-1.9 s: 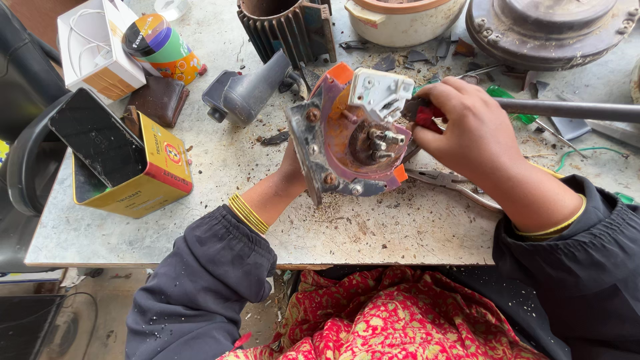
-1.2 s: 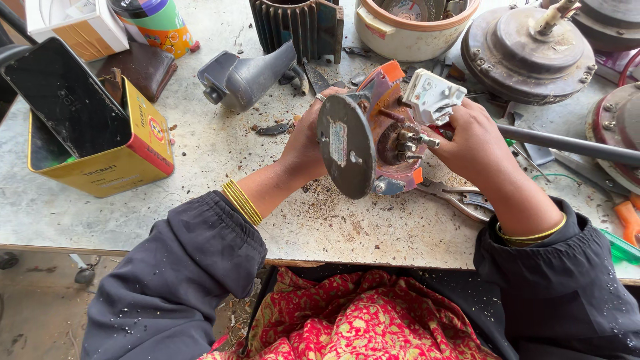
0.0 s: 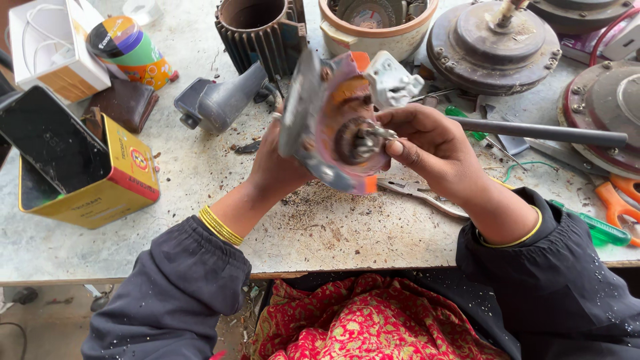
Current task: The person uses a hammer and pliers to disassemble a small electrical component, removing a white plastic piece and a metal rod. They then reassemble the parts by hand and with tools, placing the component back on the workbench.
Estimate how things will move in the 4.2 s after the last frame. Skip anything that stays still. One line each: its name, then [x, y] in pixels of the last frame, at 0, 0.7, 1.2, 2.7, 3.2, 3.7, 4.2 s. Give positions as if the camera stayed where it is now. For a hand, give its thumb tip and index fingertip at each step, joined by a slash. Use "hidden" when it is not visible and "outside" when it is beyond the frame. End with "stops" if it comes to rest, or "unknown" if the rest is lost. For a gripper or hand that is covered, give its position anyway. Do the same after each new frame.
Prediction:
heating element assembly with coil and white thermostat: [342, 122] [309, 78] [277, 83] [291, 96] [292, 93] [305, 89] [308, 88]
claw hammer with dark handle: [520, 130] [520, 130] [520, 130] [520, 130] [520, 130] [525, 125] [601, 61]
red-handled pliers: hidden [400, 123] [397, 126] [398, 125] [429, 133] stops
left hand: [342, 169]/[324, 110] [321, 138]/[318, 100] [302, 113]/[307, 104] [321, 131]/[315, 104] [326, 148]/[320, 113] [330, 140]/[329, 103] [335, 138]/[248, 37]
right hand: [396, 147]/[379, 118] [379, 136]/[372, 95] [376, 137]/[367, 112] [408, 160]/[408, 111] [478, 98]/[478, 90] [518, 131]/[524, 116] [607, 103]/[623, 91]

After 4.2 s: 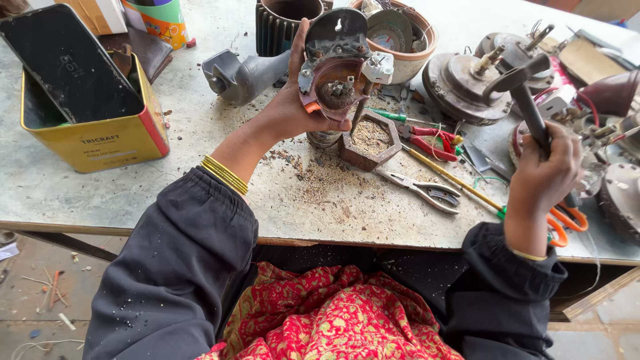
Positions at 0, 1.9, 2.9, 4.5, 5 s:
heating element assembly with coil and white thermostat: [336, 82] hidden [330, 94] [330, 89] [333, 87]
claw hammer with dark handle: [530, 112] [400, 193] [620, 221] [613, 157] [551, 144]
right hand: [527, 144]/[537, 138] [404, 224]/[403, 191] [472, 217]/[487, 196] [510, 209]/[524, 151] [500, 187]/[499, 165]

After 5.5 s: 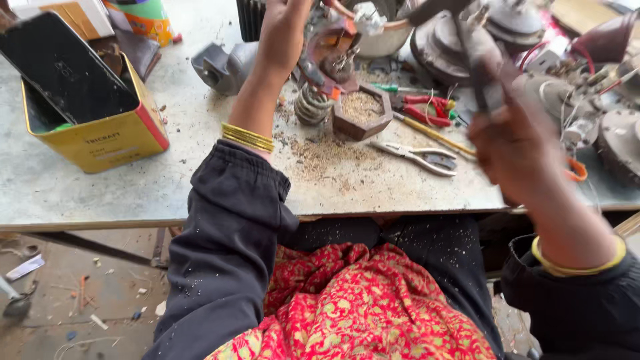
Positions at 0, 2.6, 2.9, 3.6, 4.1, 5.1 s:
heating element assembly with coil and white thermostat: [328, 55] [304, 49] [300, 54] [301, 50] [296, 45] [290, 37]
claw hammer with dark handle: [475, 60] [426, 112] stops
right hand: [476, 125]/[485, 63] [333, 114]/[354, 56] [338, 109]/[352, 56] [334, 118]/[350, 69] [332, 118]/[346, 65] [347, 98]/[345, 62]

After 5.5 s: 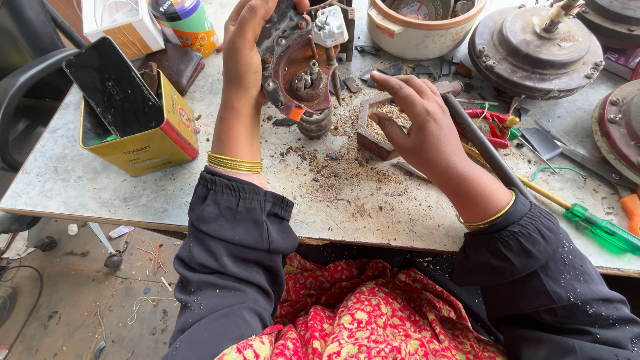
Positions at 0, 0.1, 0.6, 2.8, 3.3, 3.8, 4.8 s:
heating element assembly with coil and white thermostat: [302, 68] [310, 72] [328, 87] hidden hidden [342, 70] [350, 58]
claw hammer with dark handle: [478, 138] [478, 138] [478, 138] hidden hidden hidden [485, 101]
silver long-nose pliers: [412, 169] [412, 169] [412, 169] hidden hidden [481, 174] [462, 154]
left hand: outside/[292, 0] outside/[305, 5] [284, 12]/[311, 4] unknown
right hand: [372, 117]/[373, 75] [372, 113]/[374, 73] [369, 119]/[364, 103] unknown

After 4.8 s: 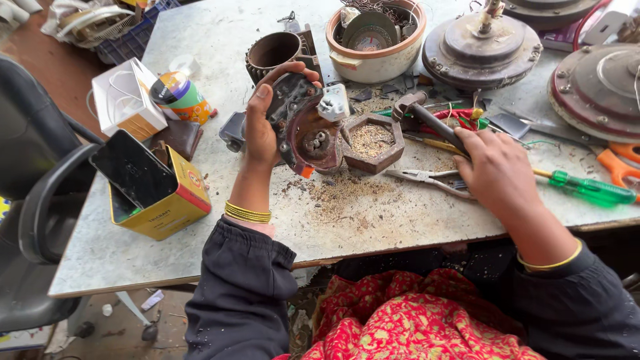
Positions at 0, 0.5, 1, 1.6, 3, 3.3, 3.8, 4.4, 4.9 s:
heating element assembly with coil and white thermostat: [312, 130] [319, 127] [313, 125] [306, 125] [304, 125] [302, 126] [294, 125] [290, 112] [283, 107]
claw hammer with dark handle: [442, 130] [455, 115] [426, 107] [388, 96] hidden [390, 46] [353, 83] [390, 101] [410, 128]
left hand: [269, 83]/[303, 65] [280, 74]/[308, 62] [277, 73]/[307, 63] [270, 73]/[301, 62] [246, 77]/[278, 63] [246, 82]/[277, 68] [234, 83]/[265, 66] [229, 92]/[250, 68] [213, 87]/[237, 65]
right hand: [457, 159]/[460, 131] [464, 152]/[473, 116] [450, 164]/[444, 107] [439, 153]/[436, 104] [471, 86]/[473, 86] [449, 111]/[434, 82] [405, 142]/[382, 88] [415, 139]/[405, 86] [425, 156]/[415, 118]

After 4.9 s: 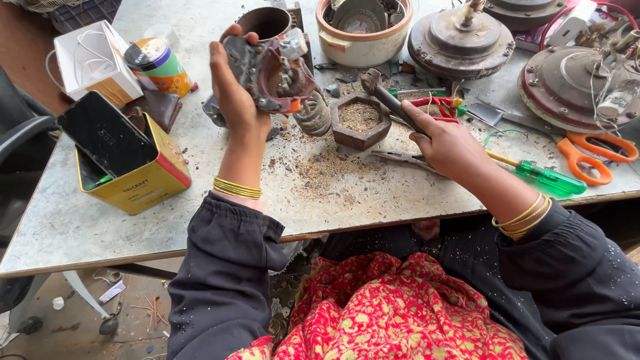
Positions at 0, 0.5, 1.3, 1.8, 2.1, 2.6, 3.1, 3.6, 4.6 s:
heating element assembly with coil and white thermostat: [280, 78] [287, 72] [331, 77] [323, 77] [323, 74] [312, 75] [313, 74] [298, 81] [296, 85]
claw hammer with dark handle: [400, 110] [405, 120] [460, 90] [423, 13] [399, 58] [387, 62] [403, 64] [429, 121] [449, 127]
left hand: [210, 49]/[235, 29] [213, 37]/[241, 20] [277, 15]/[307, 3] [267, 21]/[293, 9] [271, 23]/[295, 9] [257, 25]/[282, 11] [256, 24]/[282, 8] [241, 33]/[280, 13] [249, 29]/[293, 32]
right hand: [413, 137]/[405, 100] [417, 152]/[411, 112] [478, 134]/[480, 85] [472, 86]/[461, 71] [453, 99]/[447, 51] [429, 113]/[417, 76] [423, 113]/[413, 68] [454, 140]/[441, 106] [333, 100]/[338, 94]

